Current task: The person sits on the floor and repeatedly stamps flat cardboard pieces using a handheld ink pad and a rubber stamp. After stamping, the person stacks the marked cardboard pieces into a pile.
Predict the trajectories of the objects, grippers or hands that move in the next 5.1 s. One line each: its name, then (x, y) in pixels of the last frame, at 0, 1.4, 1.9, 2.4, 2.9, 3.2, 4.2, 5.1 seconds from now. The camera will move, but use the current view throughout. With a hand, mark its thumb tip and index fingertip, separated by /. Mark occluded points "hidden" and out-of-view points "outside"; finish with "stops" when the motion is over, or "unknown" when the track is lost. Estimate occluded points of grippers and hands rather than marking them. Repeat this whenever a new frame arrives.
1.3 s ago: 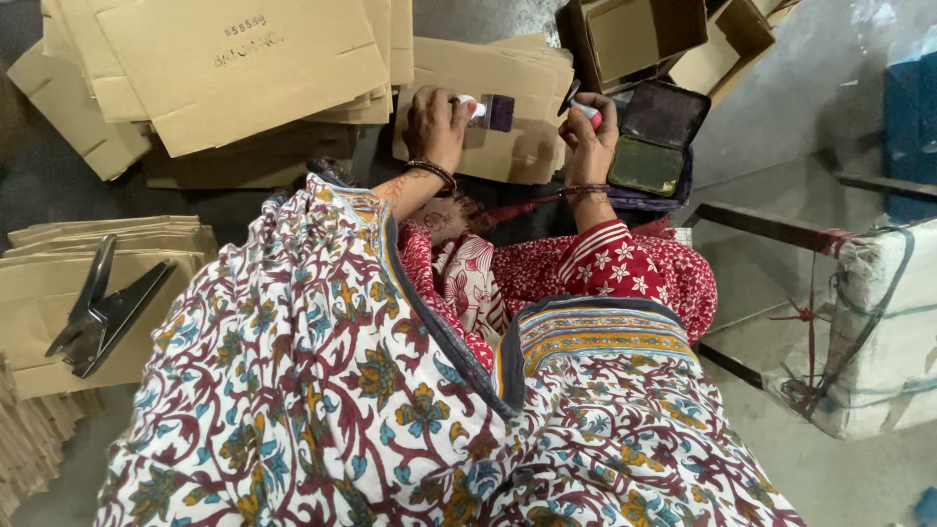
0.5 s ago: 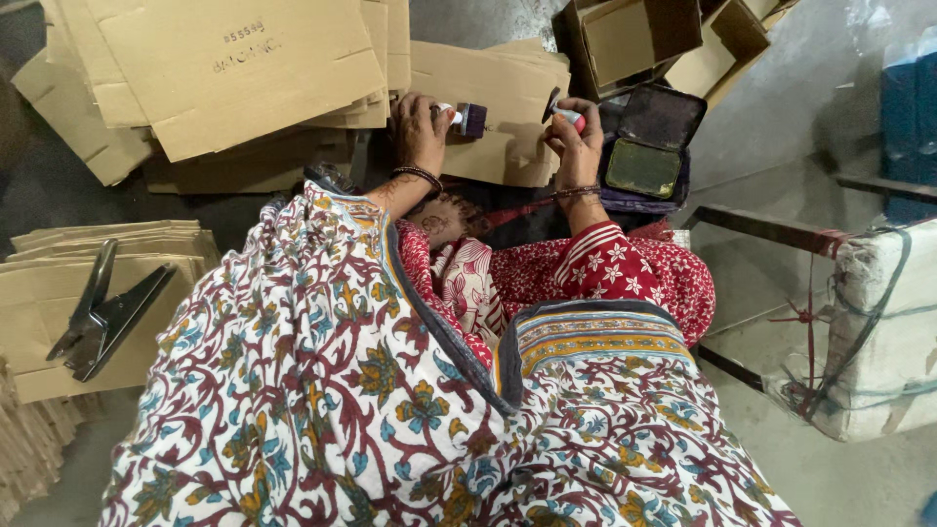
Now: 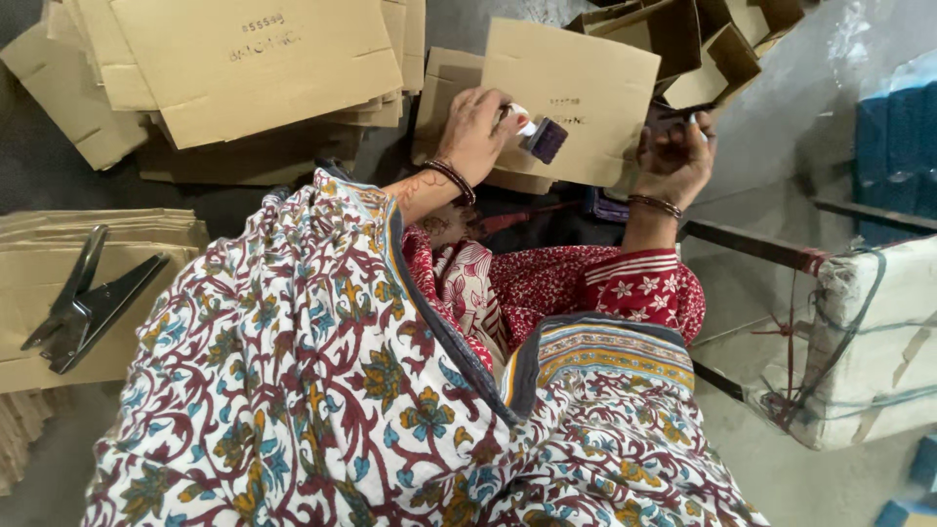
white-handled number stamp: (536, 133) (376, 51) (457, 130) (442, 131) (442, 119) (432, 115) (418, 149) (352, 79)
red-handled rubber stamp: (685, 120) (582, 62) (574, 101) (567, 132) (561, 158) (557, 130) (512, 156) (566, 55)
flat brown cardboard piece: (565, 104) (151, 58) stops
flat brown cardboard piece: (447, 95) (447, 95) (447, 95) (447, 95) (447, 95) (447, 95) (433, 105) outside
left hand: (520, 119)/(507, 105) (316, 34)/(297, 23) (459, 125)/(444, 99) (443, 134)/(428, 107) (444, 128)/(443, 107) (426, 125)/(430, 111) (398, 132)/(386, 117) (303, 47)/(315, 58)
right hand: (697, 128)/(702, 120) (578, 70)/(585, 53) (483, 153)/(488, 143) (472, 172)/(477, 136) (549, 156)/(562, 147) (544, 128)/(558, 121) (509, 161)/(519, 131) (583, 62)/(563, 26)

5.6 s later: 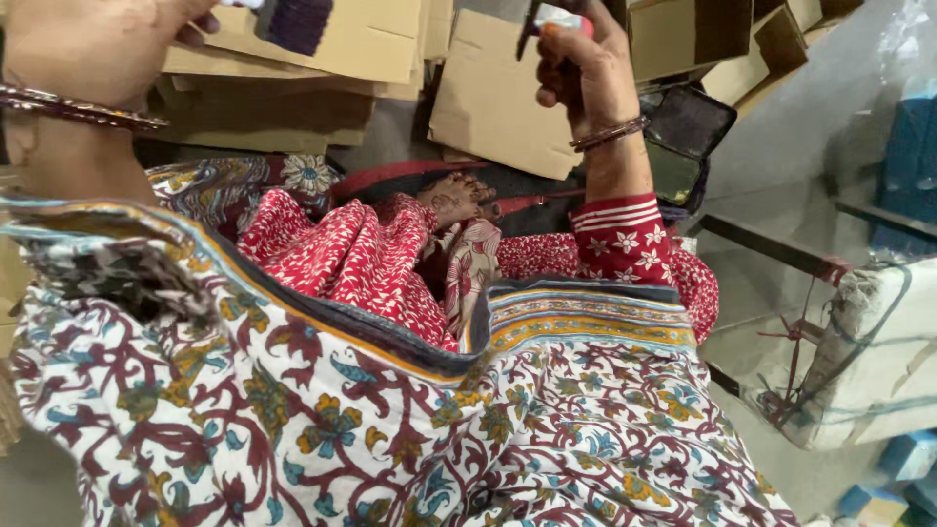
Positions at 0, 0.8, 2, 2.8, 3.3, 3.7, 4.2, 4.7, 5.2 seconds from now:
white-handled number stamp: (278, 15) (491, 103) (496, 68) (457, 139) (482, 140) (497, 108) (268, 4) (494, 84) (488, 75)
red-handled rubber stamp: (553, 25) hidden (596, 125) (553, 142) (613, 125) (677, 95) (561, 16) (588, 61) (608, 96)
flat brown cardboard piece: (508, 95) (508, 95) (508, 95) (509, 91) (551, 85) (588, 45) outside stops
left hand: outside (478, 111)/(480, 70) (489, 77)/(492, 52) (443, 124)/(411, 85) (467, 125)/(445, 76) (465, 89)/outside outside (484, 86)/outside (478, 86)/(486, 18)
right hand: (553, 32)/(551, 3) (509, 135)/(511, 105) (586, 123)/(599, 118) (550, 142)/(570, 111) (626, 125)/(613, 103) (704, 103)/(687, 60) (556, 19)/outside (497, 105)/(502, 81) (510, 101)/(524, 78)

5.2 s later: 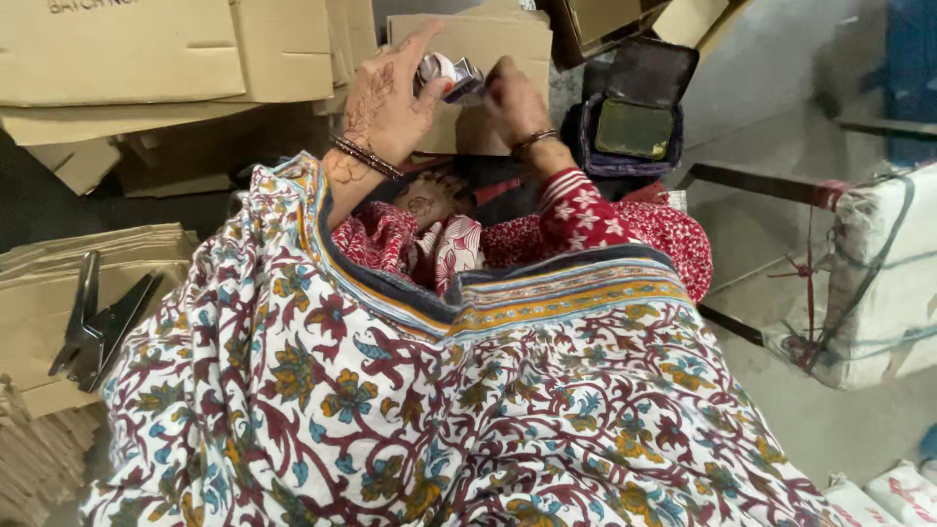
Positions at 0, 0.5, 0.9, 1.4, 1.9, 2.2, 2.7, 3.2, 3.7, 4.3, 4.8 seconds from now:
white-handled number stamp: (454, 78) (473, 88) (440, 63) (429, 138) (430, 132) (479, 119) (226, 55) (387, 68) (439, 95) (455, 80) (464, 85)
red-handled rubber stamp: (576, 72) (600, 94) (557, 106) (526, 124) (540, 109) (626, 78) outside (523, 61) (549, 73) (576, 85) (552, 85)
flat brown cardboard piece: (470, 83) (470, 83) (470, 83) (464, 81) (467, 78) (527, 45) (244, 29) (104, 42) stops
left hand: (447, 89)/(440, 28) (462, 89)/(466, 78) (431, 71)/(427, 39) (411, 125)/(395, 95) (414, 120)/(393, 86) (463, 105)/(437, 40) (128, 61)/(139, 69) (336, 71)/(325, 67) (426, 101)/(398, 41) (451, 91)/(453, 71) (454, 86)/(462, 67)
right hand: (490, 95)/(498, 71) (590, 91)/(599, 90) (549, 107)/(558, 95) (526, 128)/(536, 91) (547, 102)/(542, 84) (644, 78)/(619, 51) outside (512, 55)/(522, 45) (451, 126)/(476, 88) (568, 83)/(587, 71) (545, 83)/(554, 75)

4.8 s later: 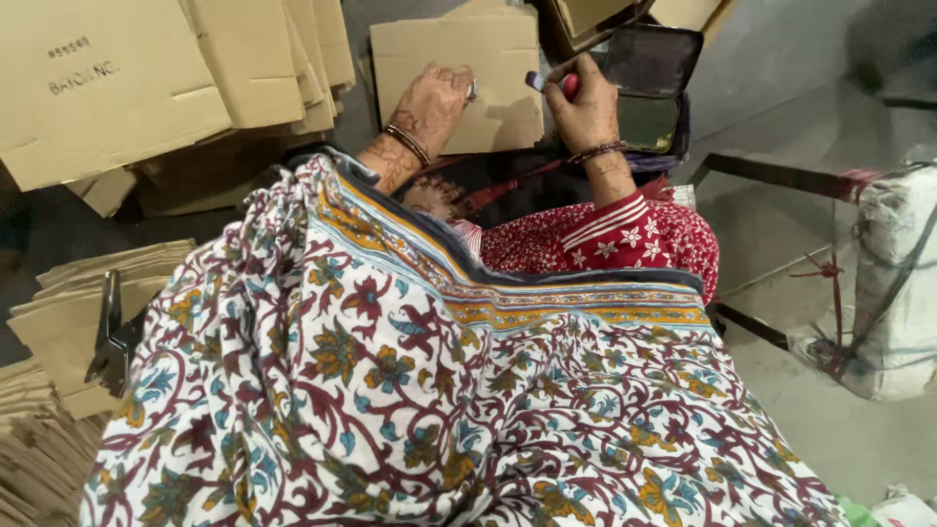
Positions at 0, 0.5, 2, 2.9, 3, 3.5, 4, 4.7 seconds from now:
white-handled number stamp: (470, 89) (431, 146) (131, 89) (415, 112) (416, 108) (452, 82) (451, 70) (428, 146)
red-handled rubber stamp: (558, 83) (534, 116) (371, 5) (531, 63) (542, 68) (592, 86) (564, 84) (529, 112)
flat brown cardboard piece: (457, 85) (455, 85) (114, 85) (77, 50) stops
left hand: (460, 91)/(467, 71) (412, 139)/(382, 95) (80, 85)/(93, 118) (399, 123)/(396, 87) (403, 117)/(401, 83) (445, 94)/(446, 73) (438, 67)/(444, 65) (412, 135)/(397, 98)
right hand: (550, 82)/(560, 74) (529, 122)/(545, 77) (387, 5)/(392, 1) (459, 138)/(476, 92) (457, 126)/(469, 85) (581, 80)/(592, 72) (551, 80)/(568, 77) (527, 112)/(541, 81)

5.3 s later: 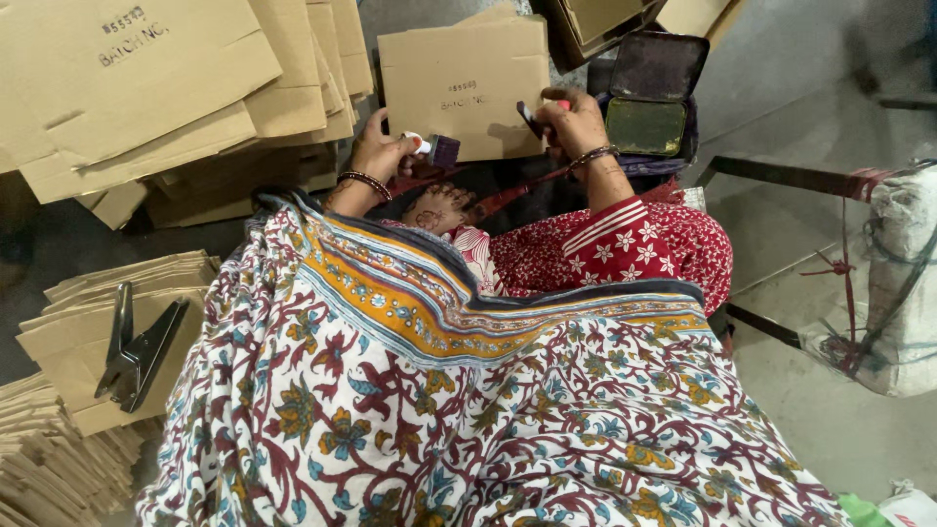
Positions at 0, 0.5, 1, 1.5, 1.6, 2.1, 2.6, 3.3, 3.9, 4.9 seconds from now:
white-handled number stamp: (433, 148) (483, 142) (185, 127) (381, 120) (423, 129) (433, 120) (468, 90) (426, 126) (431, 156) (139, 142)
red-handled rubber stamp: (543, 114) (642, 71) (413, 15) (521, 72) (502, 94) (546, 95) (593, 95) (531, 124) (538, 111) (371, 3)
flat brown cardboard piece: (466, 89) (535, 50) (207, 56) (120, 80) (120, 80) (120, 80) (120, 80) (120, 80) (120, 80) hidden
flat brown cardboard piece: hidden (427, 89) (427, 89) (427, 89) (427, 89) (427, 89) (427, 89) (466, 90) (462, 87) (158, 74)
left hand: (417, 141)/(397, 111) (462, 131)/(446, 75) (126, 127)/(82, 32) (351, 121)/(318, 47) (410, 129)/(392, 32) (422, 131)/(397, 52) (460, 102)/(461, 89) (409, 122)/(386, 75) (416, 149)/(403, 116) (94, 132)/(4, 57)
right hand: (543, 113)/(543, 94) (661, 63)/(643, 42) (428, 6)/outside (511, 72)/(513, 70) (499, 93)/(506, 80) (467, 140)/(480, 89) (586, 88)/(598, 77) (516, 127)/(538, 93) (535, 110)/(533, 93) (378, 7)/(393, 18)

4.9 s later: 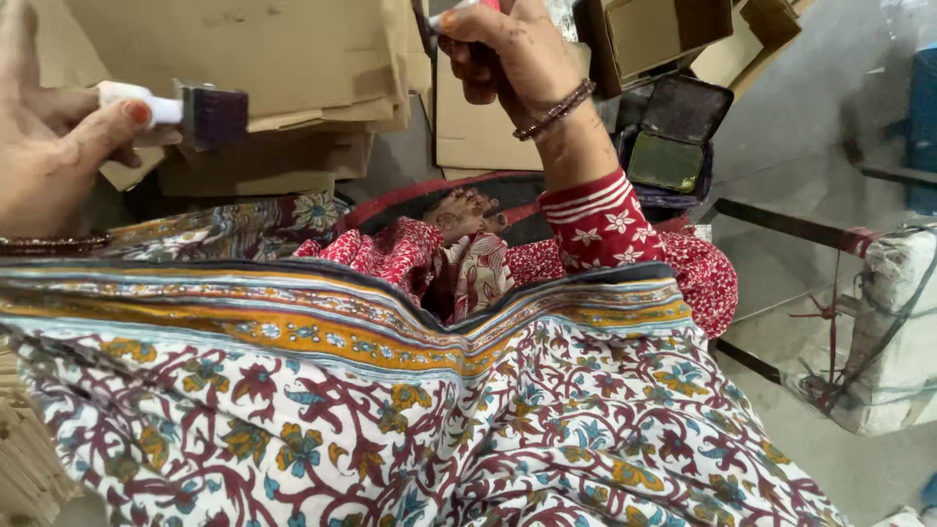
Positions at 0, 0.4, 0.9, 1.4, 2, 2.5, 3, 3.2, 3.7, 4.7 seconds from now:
white-handled number stamp: (187, 113) (405, 139) (512, 177) (544, 151) (642, 161) (650, 165) (601, 76) (519, 69) (509, 84) (508, 115)
red-handled rubber stamp: (454, 18) (684, 115) (641, 168) (639, 170) (744, 161) (750, 165) (709, 141) (641, 138) (497, 128) (613, 131)
flat brown cardboard piece: (242, 51) (215, 51) stops
left hand: (148, 96)/(64, 5) (365, 142)/(349, 26) (503, 179)/(522, 101) (536, 152)/(547, 132) (629, 165)/(649, 157) (627, 175)/(645, 169) (588, 78)/(598, 51) (515, 81)/(520, 47) (508, 93)/(510, 62) (502, 124)/(513, 108)
right hand: (460, 23)/(471, 34) (675, 114)/(682, 106) (646, 170)/(659, 158) (634, 171)/(647, 147) (739, 146)/(774, 146) (744, 144)/(769, 149) (701, 126)/(708, 128) (630, 132)/(647, 129) (500, 129)/(513, 114) (603, 124)/(620, 122)

